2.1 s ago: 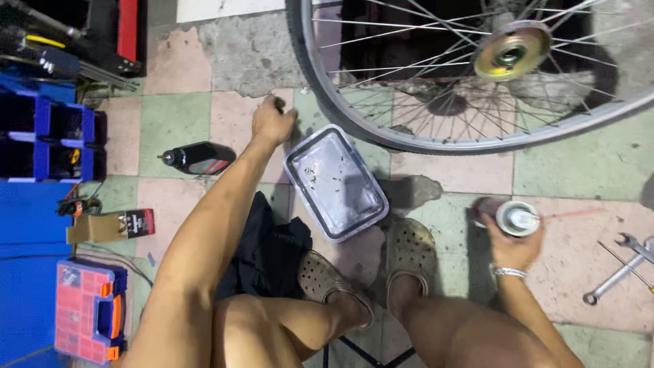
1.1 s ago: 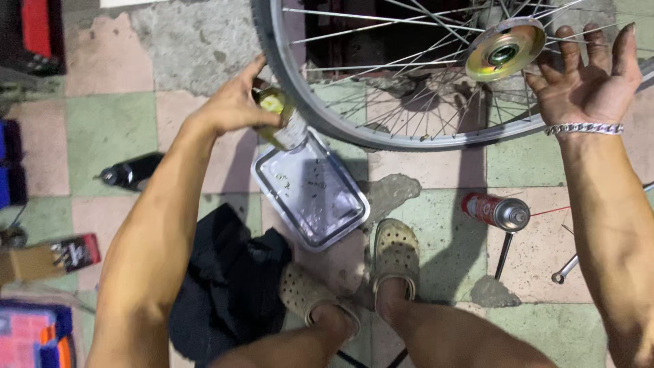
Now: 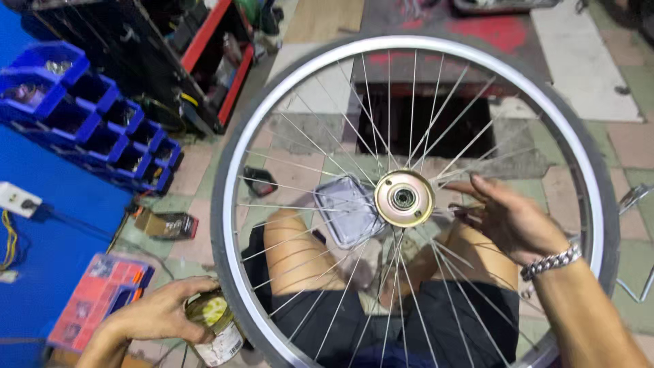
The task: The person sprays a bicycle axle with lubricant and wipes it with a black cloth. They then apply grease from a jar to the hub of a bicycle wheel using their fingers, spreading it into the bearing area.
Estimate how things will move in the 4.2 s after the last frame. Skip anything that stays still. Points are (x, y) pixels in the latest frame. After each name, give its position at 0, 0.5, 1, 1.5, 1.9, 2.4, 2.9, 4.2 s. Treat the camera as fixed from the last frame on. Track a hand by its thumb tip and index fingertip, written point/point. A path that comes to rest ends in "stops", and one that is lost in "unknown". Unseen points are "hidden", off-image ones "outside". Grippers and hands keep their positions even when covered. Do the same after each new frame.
jar of yellow grease: (213, 327) (176, 278) (430, 229) (446, 217) (429, 243) (443, 223) (448, 218) (428, 224)
spoked bicycle wheel: (405, 198) (394, 231) (400, 229) stops
left hand: (207, 336)/(230, 281) (181, 300)/(190, 230) (417, 275)/(421, 193) (413, 265)/(395, 207) (408, 281)/(413, 207) (402, 283)/(412, 221) (446, 278)/(426, 239) (422, 280)/(424, 276)
right hand: (475, 175)/(451, 184) (431, 260)/(445, 223) (414, 264)/(443, 190) (416, 243)/(465, 184) (416, 281)/(435, 199) (411, 252)/(467, 193) (418, 231)/(476, 194) (410, 240)/(437, 215)

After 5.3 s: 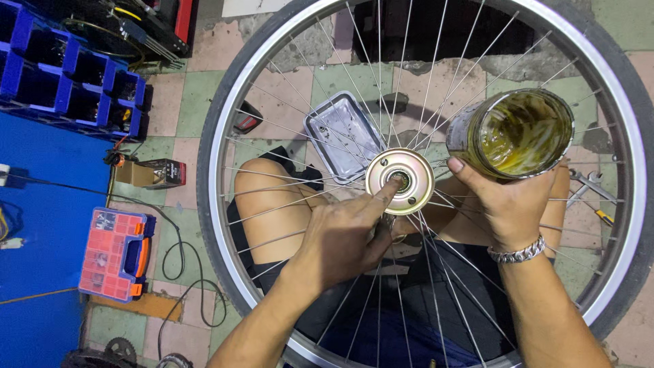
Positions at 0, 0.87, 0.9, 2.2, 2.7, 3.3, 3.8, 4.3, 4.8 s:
jar of yellow grease: (511, 136) (497, 139) (497, 139) (497, 137) (495, 137) (495, 137) (491, 137) (466, 160) (475, 166)
left hand: (393, 230)/(397, 177) (382, 226)/(387, 190) (382, 226)/(387, 189) (392, 227)/(397, 176) (368, 219)/(388, 173) (365, 209)/(393, 179) (369, 222)/(385, 184) (399, 221)/(415, 175) (429, 225)/(447, 156)
right hand: (452, 165)/(494, 133) (437, 170)/(486, 132) (438, 170)/(485, 132) (438, 169)/(484, 131) (437, 170)/(479, 132) (437, 169)/(483, 129) (434, 170)/(498, 123) (416, 185)/(507, 120) (413, 202)/(521, 132)

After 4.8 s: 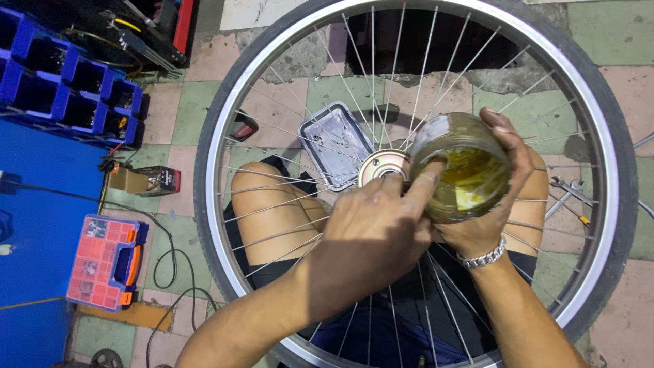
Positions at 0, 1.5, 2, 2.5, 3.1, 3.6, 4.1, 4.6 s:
jar of yellow grease: (459, 167) (442, 167) (466, 150) (483, 141) (476, 142) (489, 140) (482, 142) (496, 134)
left hand: (417, 223)/(433, 157) (418, 232)/(407, 198) (401, 232)/(427, 174) (394, 246)/(388, 172) (418, 247)/(389, 182) (416, 237)/(409, 184) (401, 227)/(394, 181) (351, 160)/(350, 118)
right hand: (402, 202)/(499, 135) (405, 186)/(473, 144) (424, 166)/(503, 129) (439, 153)/(528, 120) (431, 158)/(521, 121) (441, 157)/(534, 119) (435, 154)/(527, 118) (443, 156)/(516, 118)

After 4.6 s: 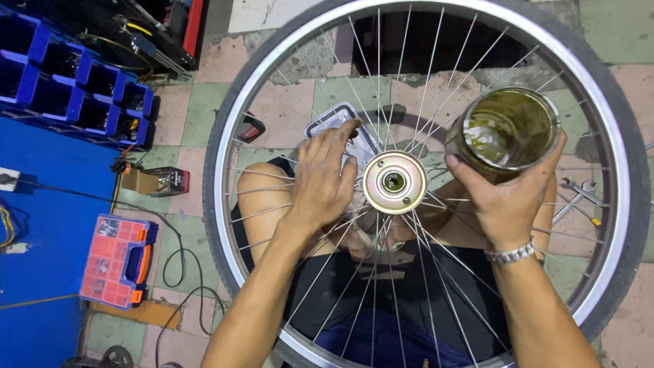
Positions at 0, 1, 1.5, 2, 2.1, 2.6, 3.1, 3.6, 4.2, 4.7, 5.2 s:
jar of yellow grease: (503, 135) (451, 14) (290, 50) (402, 152) (407, 150) (406, 152) (401, 158) (421, 147) (458, 112) (456, 116) (453, 116)
spoked bicycle wheel: (394, 183) (400, 157) (390, 175) (374, 186) (371, 187) (376, 179) stops
left hand: (355, 160)/(355, 119) (346, 146)/(345, 110) (356, 247)/(341, 193) (323, 232)/(318, 201) (333, 225)/(328, 195) (374, 201)/(386, 147) (379, 208)/(374, 187) (399, 210)/(399, 173) (345, 204)/(371, 166) (349, 212)/(379, 176) (362, 218)/(370, 192)
right hand: (449, 157)/(523, 118) (432, 21)/outside (281, 81)/(295, 26) (388, 186)/(412, 108) (389, 185)/(418, 109) (389, 179)/(425, 109) (382, 184)/(413, 130) (403, 174)/(434, 124) (428, 136)/(491, 85) (427, 139)/(487, 86) (424, 141)/(485, 87)

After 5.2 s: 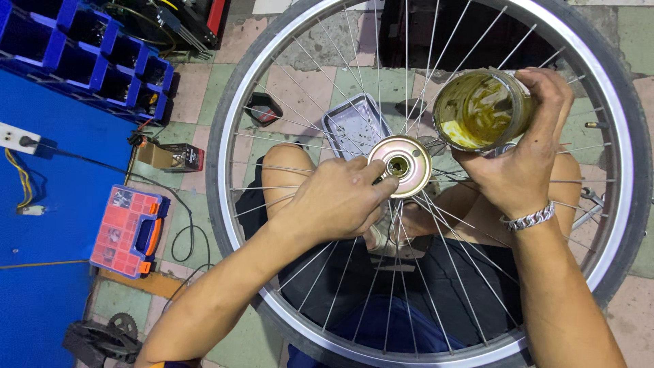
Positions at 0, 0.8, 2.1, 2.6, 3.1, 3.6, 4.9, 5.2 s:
jar of yellow grease: (483, 110) (477, 111) (475, 111) (474, 110) (474, 110) (462, 122) (464, 138) (452, 144)
left hand: (378, 208)/(388, 182) (388, 211)/(394, 187) (367, 201)/(393, 164) (364, 199)/(387, 167) (336, 171)/(330, 158) (357, 175)/(386, 148) (424, 208)/(416, 168) (421, 210)/(425, 166)
right hand: (449, 134)/(522, 81) (442, 134)/(512, 81) (438, 140)/(515, 78) (440, 137)/(513, 79) (437, 136)/(511, 73) (424, 152)/(499, 83) (410, 168)/(497, 113) (402, 180)/(479, 125)

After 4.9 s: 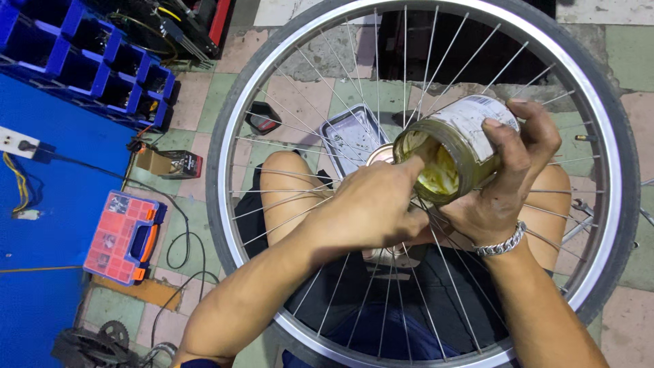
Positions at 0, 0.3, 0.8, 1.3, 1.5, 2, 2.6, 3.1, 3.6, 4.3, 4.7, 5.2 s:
jar of yellow grease: (457, 148) (446, 154) (480, 123) (490, 118) (491, 118) (486, 118) (484, 119) (472, 123) (456, 137) (458, 138) (483, 118) (477, 118)
left hand: (418, 216)/(411, 177) (416, 218)/(420, 175) (383, 209)/(416, 153) (356, 201)/(394, 170) (342, 188)/(394, 173) (356, 172)/(381, 171) (349, 190)/(379, 164) (350, 186)/(386, 159) (377, 221)/(408, 165) (375, 225)/(394, 149) (357, 199)/(385, 167) (357, 200)/(388, 171)
right hand: (406, 177)/(488, 125) (397, 188)/(470, 136) (437, 141)/(519, 98) (447, 138)/(534, 93) (447, 139)/(537, 94) (444, 135)/(531, 92) (443, 133)/(530, 91) (431, 145)/(510, 96) (412, 162)/(492, 105) (421, 168)/(494, 103) (443, 148)/(524, 94) (436, 149)/(518, 92)

